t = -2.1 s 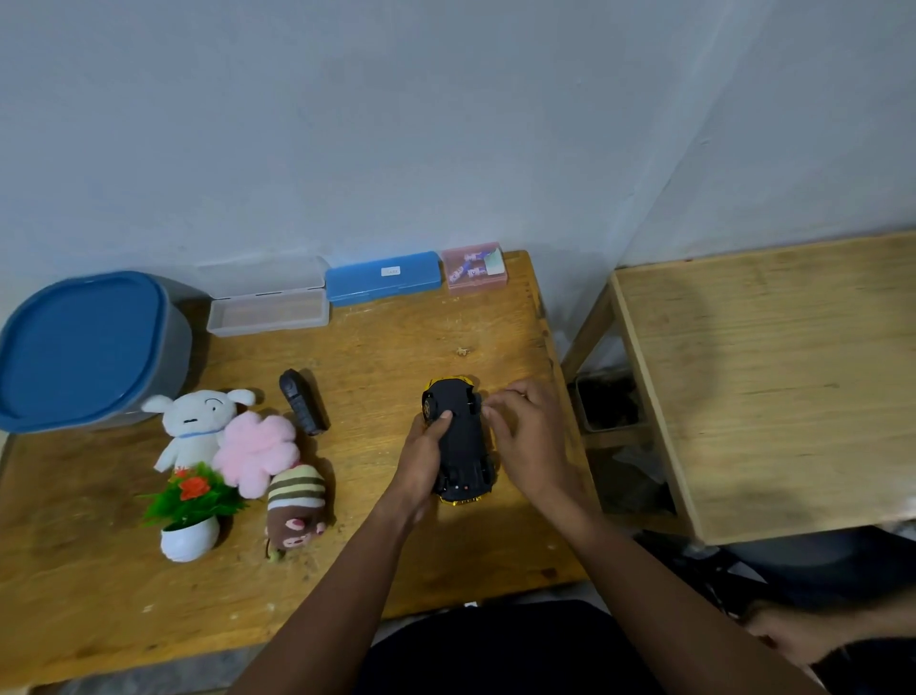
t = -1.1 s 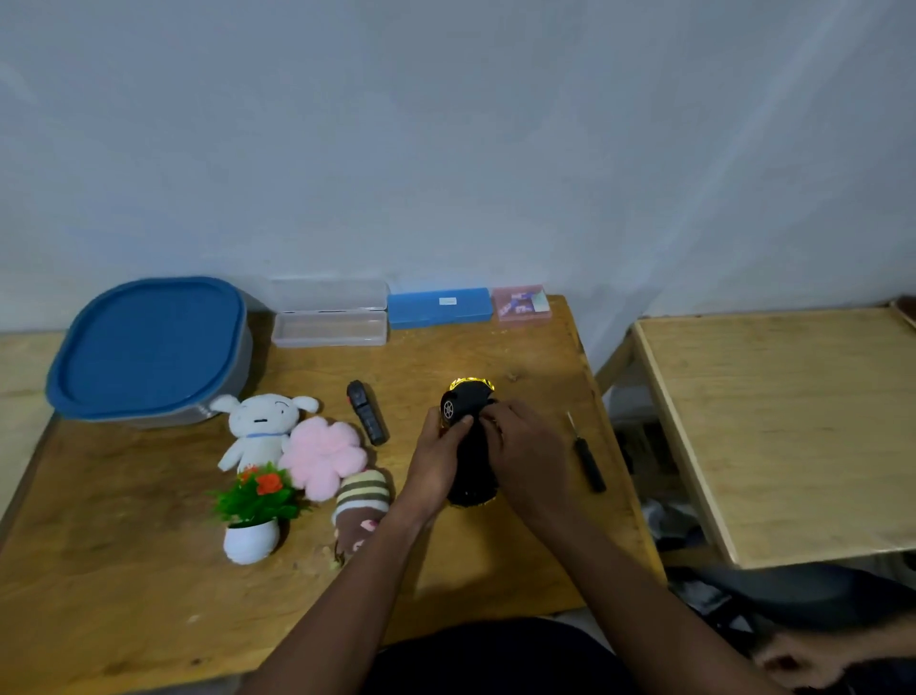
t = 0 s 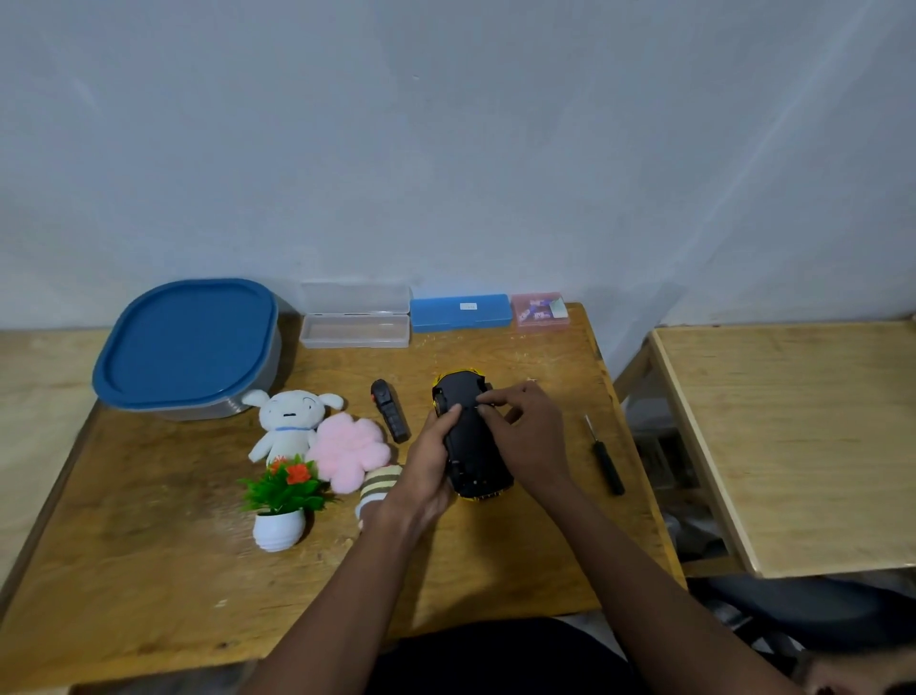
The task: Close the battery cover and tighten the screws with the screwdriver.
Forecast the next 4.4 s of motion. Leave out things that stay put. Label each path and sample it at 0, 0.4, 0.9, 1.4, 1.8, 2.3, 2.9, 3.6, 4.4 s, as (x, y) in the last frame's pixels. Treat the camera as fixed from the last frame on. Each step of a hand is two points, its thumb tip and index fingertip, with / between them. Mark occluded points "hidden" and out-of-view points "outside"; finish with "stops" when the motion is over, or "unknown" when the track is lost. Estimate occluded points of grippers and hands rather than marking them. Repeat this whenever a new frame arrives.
gold toy car: (471, 434) (463, 441) (451, 437) (452, 429) (453, 430) (470, 436) (507, 451) (425, 410) (424, 411)
black-handled screwdriver: (604, 460) (604, 460) (604, 460) (604, 460) (604, 460) (604, 460) (591, 459) (486, 370) (473, 363)
left hand: (462, 408)/(468, 401) (454, 412)/(460, 410) (443, 410)/(449, 402) (444, 403)/(443, 393) (444, 406)/(446, 394) (461, 409)/(466, 405) (508, 429)/(511, 424) (422, 386)/(417, 380) (420, 388)/(416, 379)
right hand: (482, 405)/(479, 396) (471, 410)/(470, 407) (459, 406)/(462, 413) (459, 399)/(459, 400) (461, 402)/(467, 402) (485, 408)/(492, 410) (587, 469)/(587, 452) (475, 367)/(475, 370) (460, 358)/(462, 364)

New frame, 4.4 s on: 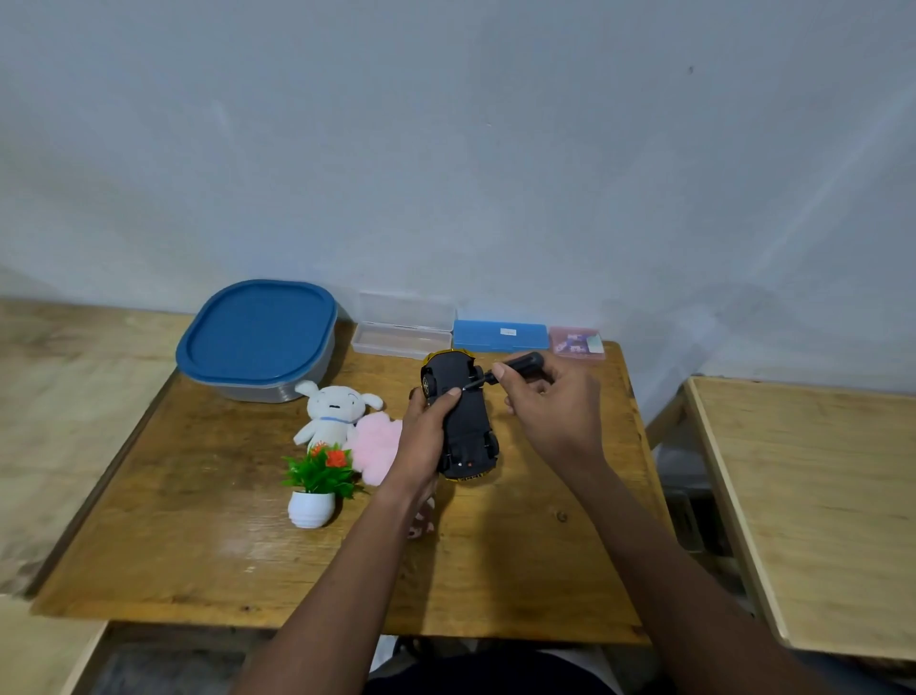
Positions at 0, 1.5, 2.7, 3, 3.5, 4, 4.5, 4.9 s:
black-handled screwdriver: (511, 370) (500, 383) (486, 377) (493, 365) (484, 369) (476, 365) (485, 357) (475, 370)
right hand: (500, 363)/(501, 369) (499, 361)/(513, 381) (477, 353)/(520, 367) (502, 372)/(492, 362) (476, 346)/(510, 366) (479, 352)/(507, 365) (489, 360)/(489, 353) (471, 356)/(509, 370)

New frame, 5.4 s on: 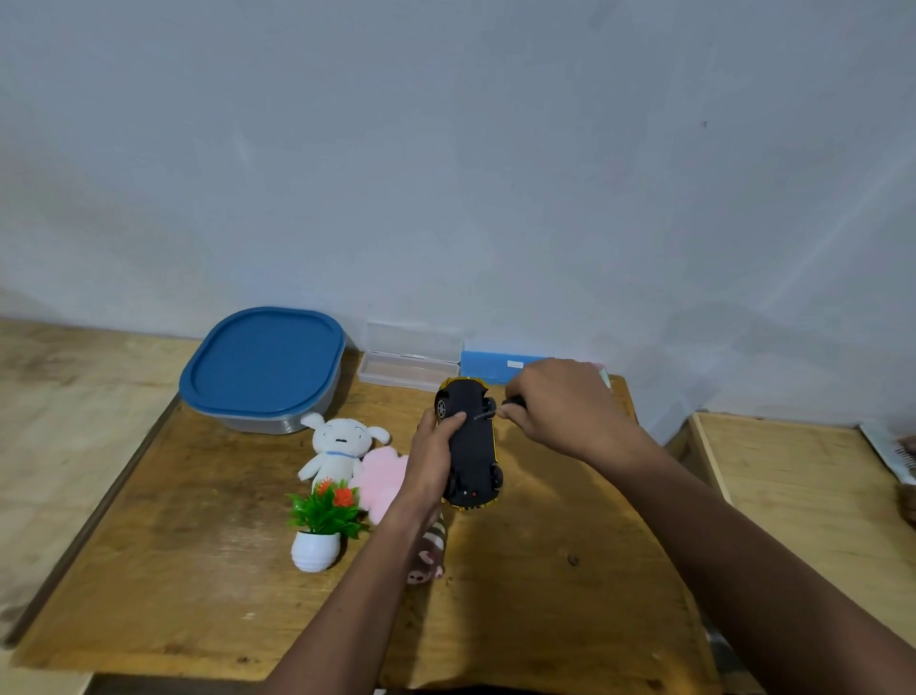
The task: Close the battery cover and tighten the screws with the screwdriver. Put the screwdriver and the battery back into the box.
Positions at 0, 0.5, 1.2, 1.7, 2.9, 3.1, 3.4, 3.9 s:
gold toy car: (469, 443) (469, 441) (478, 456) (473, 455) (541, 455) (547, 457) (551, 460) (548, 468)
black-handled screwdriver: (511, 404) (511, 411) (501, 426) (493, 429) (586, 460) (595, 455) (585, 427) (524, 377)
left hand: (464, 415)/(463, 413) (465, 411)/(465, 420) (470, 429)/(476, 432) (464, 426)/(470, 432) (562, 451)/(531, 414) (582, 460)/(544, 425) (578, 438)/(537, 405) (496, 380)/(489, 376)
right hand: (493, 400)/(519, 407) (511, 415)/(504, 408) (509, 403)/(540, 424) (497, 422)/(525, 439) (582, 464)/(582, 464) (588, 463)/(589, 458) (576, 435)/(579, 425) (525, 376)/(515, 351)

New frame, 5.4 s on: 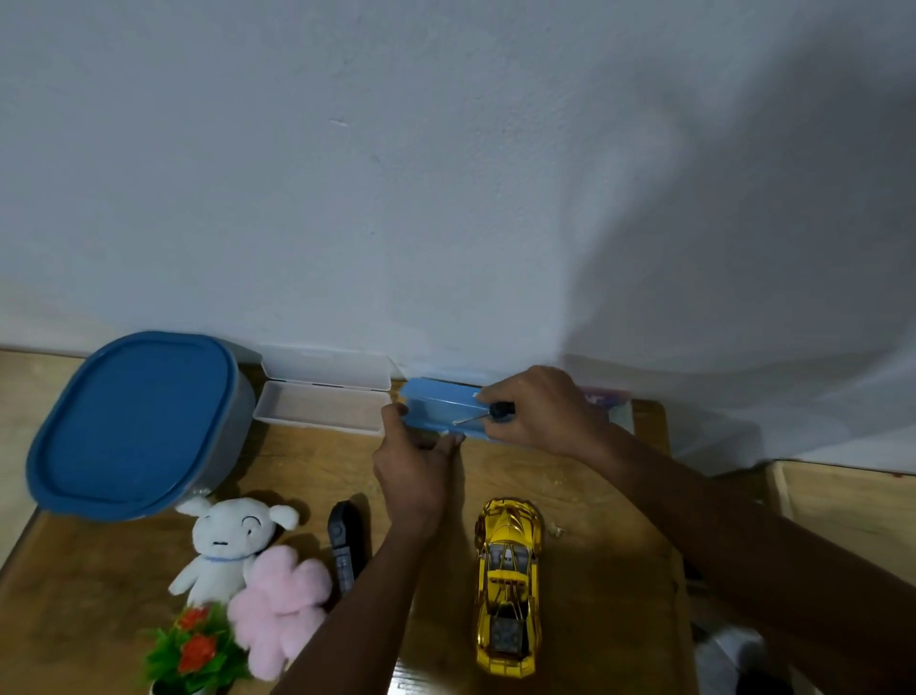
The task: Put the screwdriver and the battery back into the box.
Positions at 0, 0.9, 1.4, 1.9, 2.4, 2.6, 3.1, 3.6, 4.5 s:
black-handled screwdriver: (498, 411) (473, 412) (477, 408) (473, 407) (471, 405) (481, 417) (489, 419) (395, 413) (322, 407)
blue plastic pencil case: (458, 408) (468, 397) (471, 404) (467, 403) (470, 393) (471, 399) (473, 406) (494, 404) (494, 404)
left hand: (459, 433)/(413, 408) (454, 428)/(430, 412) (454, 428)/(431, 414) (446, 417)/(428, 408) (445, 418)/(425, 412) (444, 421)/(413, 402) (443, 425)/(419, 402) (346, 424)/(329, 402) (319, 425)/(251, 385)
right hand: (484, 415)/(478, 396) (486, 416)/(483, 411) (502, 407)/(499, 387) (488, 404)/(496, 399) (485, 401)/(476, 393) (481, 428)/(478, 405) (496, 421)/(490, 399) (399, 422)/(398, 409) (350, 384)/(368, 369)

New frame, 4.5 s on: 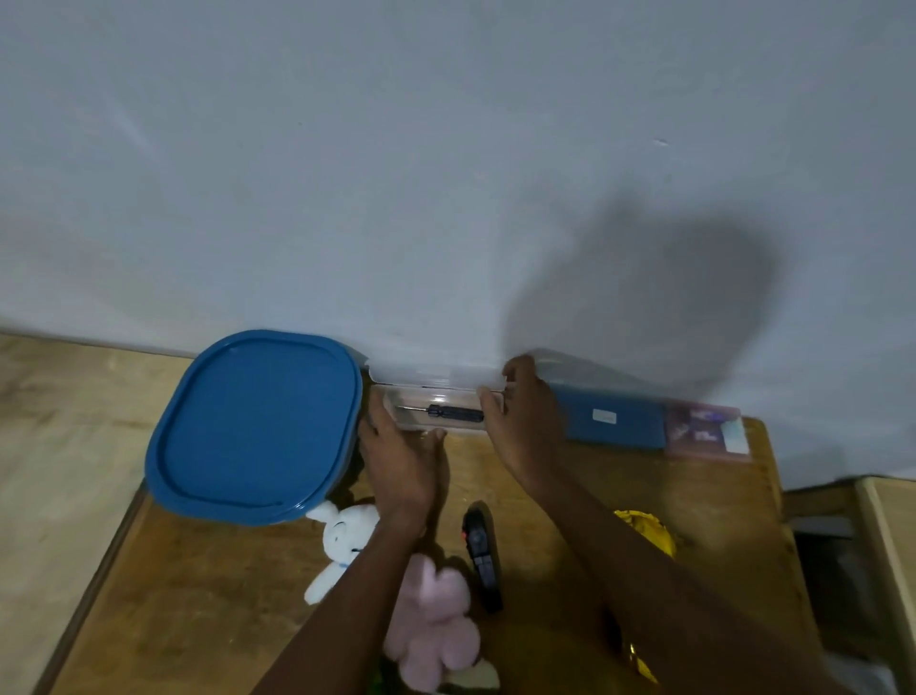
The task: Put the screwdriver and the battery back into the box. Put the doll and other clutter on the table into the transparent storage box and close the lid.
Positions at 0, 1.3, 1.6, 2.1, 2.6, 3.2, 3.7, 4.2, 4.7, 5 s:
blue storage box lid: (255, 426) (269, 424) (255, 425) (255, 424) (189, 513) outside (160, 686) (172, 672) stops
white plush dog: (348, 545) (348, 545) (348, 545) (348, 545) (348, 545) (348, 545) (348, 545) (355, 548) (368, 540) (364, 536)
black remote controller: (482, 556) (482, 556) (482, 556) (482, 556) (482, 556) (482, 556) (482, 556) (481, 540) (500, 528) (531, 521)
left hand: (443, 430)/(375, 388) (206, 415)/(190, 385) (148, 447)/(136, 459) (158, 431)/(138, 447) (46, 552)/(48, 510) outside outside/(127, 656) (360, 598)/(318, 542) (388, 573)/(336, 555) (380, 581)/(313, 597)
right hand: (482, 390)/(501, 376) (319, 441)/(335, 457) (304, 463)/(321, 445) (311, 460)/(323, 447) (238, 594)/(280, 558) outside outside (452, 609)/(472, 580) (504, 574)/(502, 597) (514, 568)/(529, 556)

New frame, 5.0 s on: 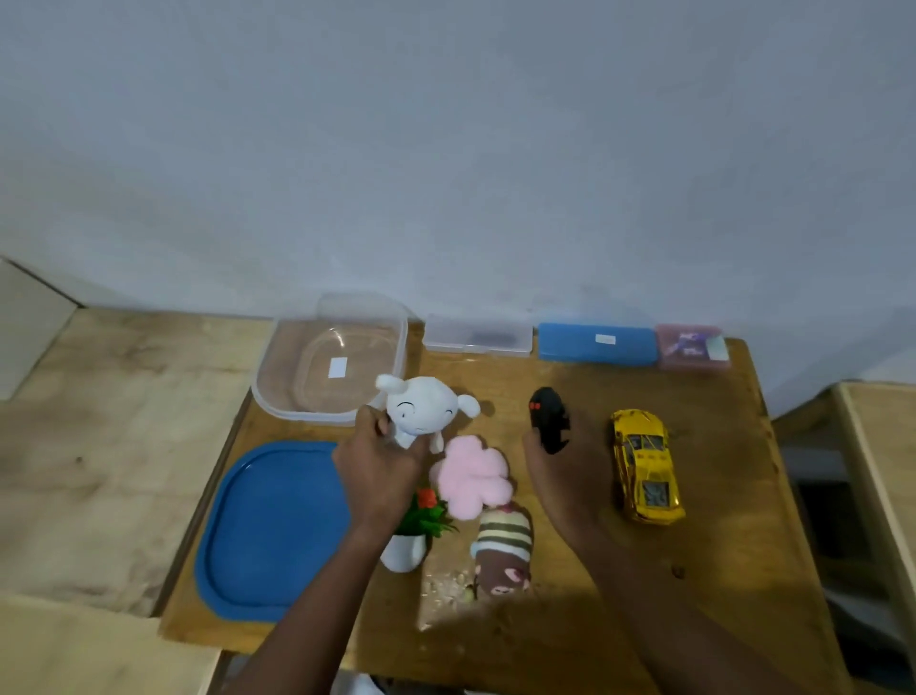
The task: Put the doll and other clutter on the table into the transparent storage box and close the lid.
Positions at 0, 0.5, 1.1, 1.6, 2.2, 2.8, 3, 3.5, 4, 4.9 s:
blue storage box lid: (283, 527) (283, 527) (283, 527) (283, 527) (283, 527) (283, 527) (283, 527) (283, 527) (284, 531) (259, 460)
white plush dog: (419, 416) (313, 347) (334, 342) (328, 338) stops
black remote controller: (548, 418) (394, 326) (388, 334) stops
pink flower plush: (472, 476) (472, 476) (472, 476) (447, 475) (457, 483) (319, 290) (313, 319) (325, 351) (306, 358) (306, 358)
small artificial plant in white pot: (412, 530) (412, 530) (412, 530) (412, 530) (401, 526) (238, 336) (251, 339) (236, 344) (189, 392) (189, 392)
brown striped plush toy: (502, 552) (502, 552) (502, 552) (502, 552) (410, 469) (306, 376) (315, 388) (326, 399) (313, 401) (313, 401)
left hand: (435, 430)/(389, 439) (316, 358)/(277, 345) (327, 361)/(317, 339) (384, 474)/(371, 454) (415, 555)/(391, 515) (286, 360)/(253, 343) (296, 370)/(279, 336) (299, 382)/(303, 375) (245, 499)/(224, 479) (174, 482)/(164, 456)
right hand: (534, 432)/(545, 423) (378, 332)/(383, 329) (367, 329)/(375, 321) (444, 456)/(460, 416) (460, 521)/(456, 491) (339, 327)/(335, 310) (330, 347)/(334, 332) (332, 379)/(356, 355) (343, 505)/(364, 487) (340, 459)/(344, 447)

